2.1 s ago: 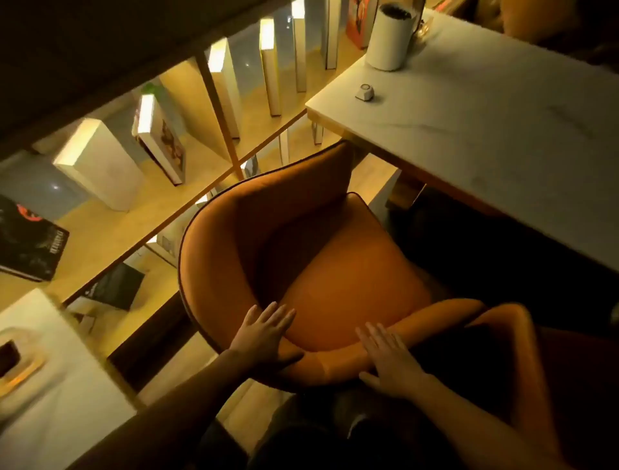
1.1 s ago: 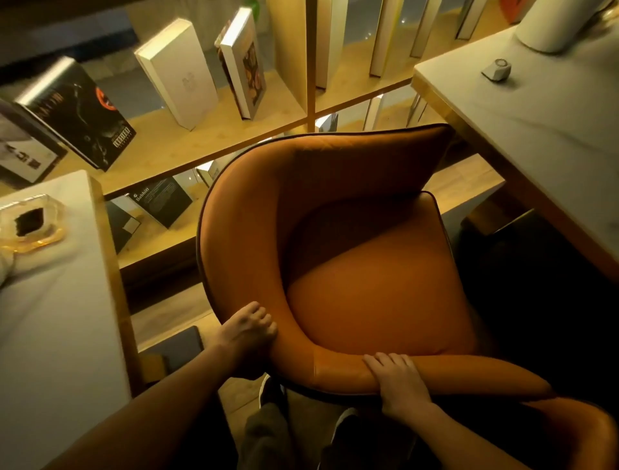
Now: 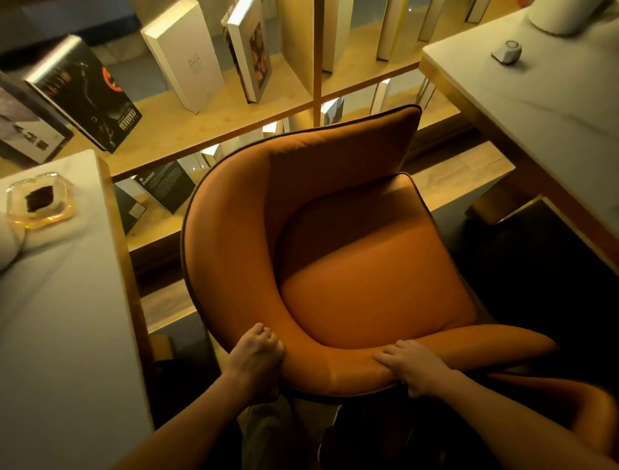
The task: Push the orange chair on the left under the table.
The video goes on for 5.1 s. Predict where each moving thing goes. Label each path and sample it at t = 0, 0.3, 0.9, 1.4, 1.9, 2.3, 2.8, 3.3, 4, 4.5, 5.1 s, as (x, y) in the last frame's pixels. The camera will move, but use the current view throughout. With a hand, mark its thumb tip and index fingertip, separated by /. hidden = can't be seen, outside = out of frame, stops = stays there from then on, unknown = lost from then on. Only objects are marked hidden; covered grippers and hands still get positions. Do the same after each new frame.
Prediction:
orange leather armchair: (334, 257) (337, 251) (340, 250) (341, 235) (344, 217) (345, 204) (345, 201) (335, 187) (344, 182) (328, 168) (326, 171)
left hand: (280, 360)/(268, 350) (295, 362)/(284, 341) (272, 371)/(274, 353) (278, 357)/(281, 334) (304, 312)/(304, 294) (313, 306)/(311, 282) (317, 307)/(313, 286) (295, 311)/(308, 281) (229, 251)/(266, 225) (229, 233)/(263, 225) (242, 223)/(266, 226)
right hand: (401, 385)/(369, 350) (413, 378)/(381, 339) (416, 380)/(381, 342) (417, 358)/(381, 325) (421, 332)/(384, 301) (425, 314)/(387, 285) (418, 317)/(389, 285) (312, 326)/(326, 296) (256, 286)/(283, 261) (226, 249)/(268, 230) (223, 256)/(259, 248)

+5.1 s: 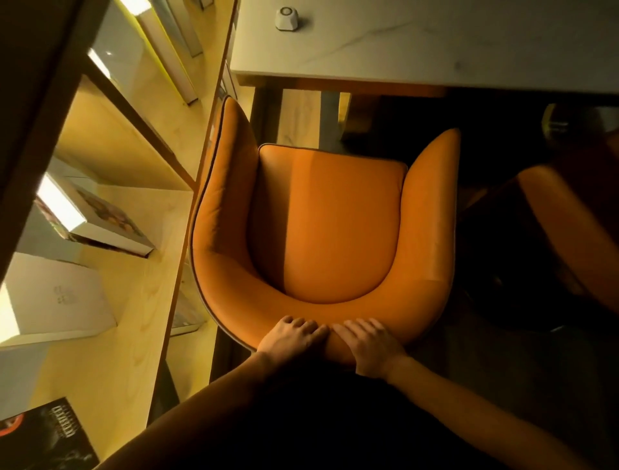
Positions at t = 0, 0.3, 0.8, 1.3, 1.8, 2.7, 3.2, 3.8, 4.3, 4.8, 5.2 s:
orange leather armchair: (324, 237) (322, 237) (324, 226) (328, 214) (330, 208) (331, 205) (331, 192) (328, 193) (324, 189) (310, 189) (377, 156)
left hand: (316, 341)/(327, 319) (308, 354)/(322, 330) (317, 327)/(327, 307) (327, 301)/(334, 283) (332, 296)/(340, 265) (347, 287)/(339, 254) (350, 263)/(342, 230) (348, 263)/(342, 229) (359, 267)/(343, 230) (466, 240)/(439, 208) (564, 256)/(542, 223)
right hand: (342, 378)/(339, 336) (338, 367)/(340, 337) (337, 330)/(340, 308) (346, 307)/(344, 282) (355, 298)/(347, 261) (355, 283)/(357, 262) (357, 258)/(359, 236) (357, 262)/(358, 235) (371, 262)/(366, 229) (482, 246)/(486, 222) (582, 278)/(591, 261)

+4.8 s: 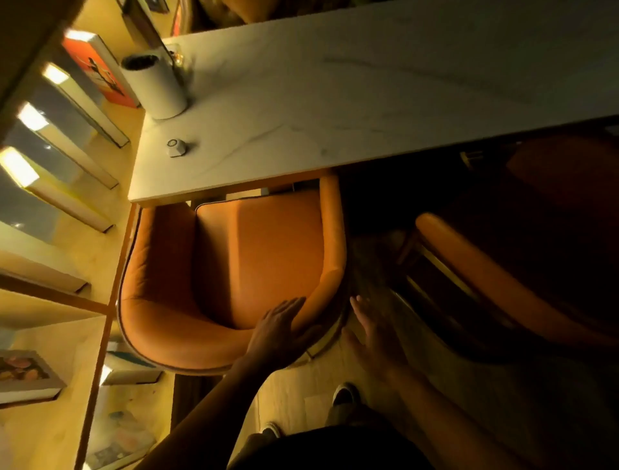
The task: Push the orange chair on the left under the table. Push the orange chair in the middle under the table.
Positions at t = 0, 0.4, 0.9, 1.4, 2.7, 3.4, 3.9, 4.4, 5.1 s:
orange leather armchair: (237, 276) (284, 233) stops
orange leather armchair: (532, 242) (532, 242) (532, 242) (532, 242) outside outside outside (615, 255) outside
left hand: (320, 324)/(305, 292) (411, 320)/(399, 286) (475, 300)/(480, 270) (514, 283)/(517, 257) (525, 302)/(539, 280) (519, 305)/(526, 288) (492, 319)/(503, 310) (481, 329)/(499, 307) (472, 324)/(478, 313)
right hand: (343, 324)/(352, 295) (442, 336)/(457, 311) (540, 351)/(579, 341) (604, 342)/outside outside outside outside (608, 424)/(618, 389) (603, 401)/(613, 368)

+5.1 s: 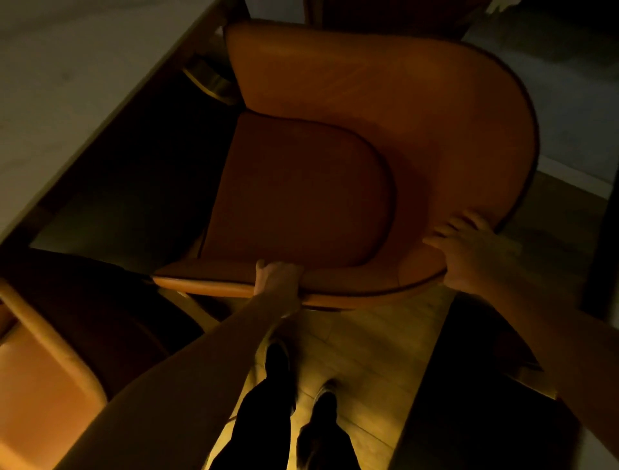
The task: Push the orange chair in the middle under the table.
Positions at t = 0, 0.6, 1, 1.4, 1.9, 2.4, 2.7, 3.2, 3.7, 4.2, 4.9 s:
orange leather armchair: (353, 179) (354, 211) (353, 212) (350, 219) (351, 223) (350, 221) (346, 221) (341, 239) (324, 251) (321, 259) (303, 268)
left hand: (305, 298)/(303, 278) (283, 346)/(295, 306) (283, 345)/(296, 304) (290, 348)/(296, 303) (248, 343)/(245, 294) (243, 342)/(247, 298) (238, 338)/(248, 301) (214, 338)/(228, 296) (169, 316)/(197, 291) (169, 321)/(194, 296) (153, 335)/(175, 298)
right hand: (432, 273)/(419, 233) (432, 338)/(423, 294) (423, 336)/(419, 288) (428, 336)/(419, 287) (427, 341)/(420, 288) (424, 343)/(421, 295) (425, 350)/(423, 305) (402, 387)/(402, 337) (351, 454)/(367, 396) (349, 432)/(359, 381) (314, 460)/(333, 398)

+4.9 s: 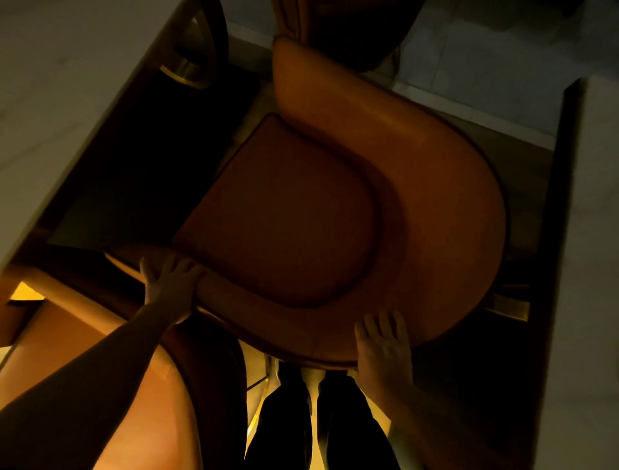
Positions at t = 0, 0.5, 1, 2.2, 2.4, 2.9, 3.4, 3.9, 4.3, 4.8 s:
orange leather armchair: (324, 218) (322, 217) (339, 214) (327, 207) (319, 202) (303, 192) (313, 197) (308, 200) (325, 183) (327, 170)
left hand: (190, 301)/(203, 267) (279, 362)/(279, 303) (376, 367)/(346, 322) (401, 345)/(381, 298) (392, 335)/(372, 289) (378, 321)/(351, 276) (370, 309)/(352, 277) (395, 310)/(359, 270) (422, 274)/(398, 256) (443, 266)/(409, 246)
right hand: (355, 373)/(362, 324) (360, 369)/(359, 317) (375, 368)/(353, 324) (446, 320)/(408, 286) (432, 313)/(395, 278) (402, 306)/(372, 269) (407, 298)/(367, 265) (428, 281)/(381, 251) (451, 233)/(402, 221) (459, 209)/(407, 208)

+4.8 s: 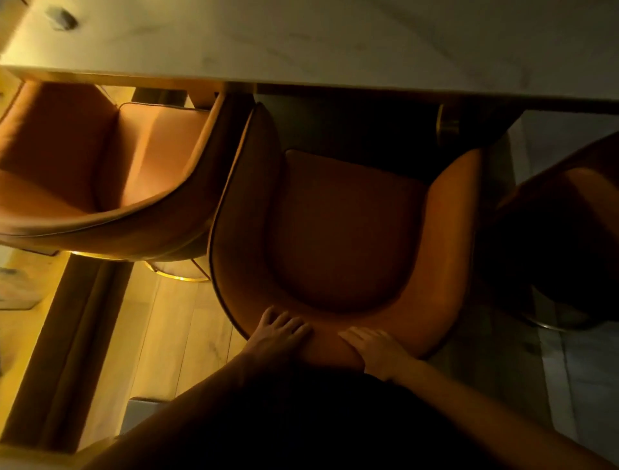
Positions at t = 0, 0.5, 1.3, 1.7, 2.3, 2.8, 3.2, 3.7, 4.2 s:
orange leather armchair: (343, 242) (336, 236) (331, 218) (331, 219) (342, 217) (347, 215) (352, 204) (355, 203) (358, 201)
left hand: (287, 370)/(301, 335) (296, 348)/(295, 339) (307, 324)/(301, 319) (317, 335)/(309, 311) (325, 353)/(313, 312) (328, 332)/(323, 302) (349, 326)/(335, 287) (358, 317)/(341, 279) (356, 314)/(342, 276)
right hand: (345, 375)/(336, 326) (337, 369)/(338, 328) (352, 350)/(344, 303) (351, 355)/(344, 305) (351, 348)/(347, 313) (368, 338)/(355, 299) (380, 317)/(367, 281) (376, 313)/(372, 277) (372, 312)/(377, 280)

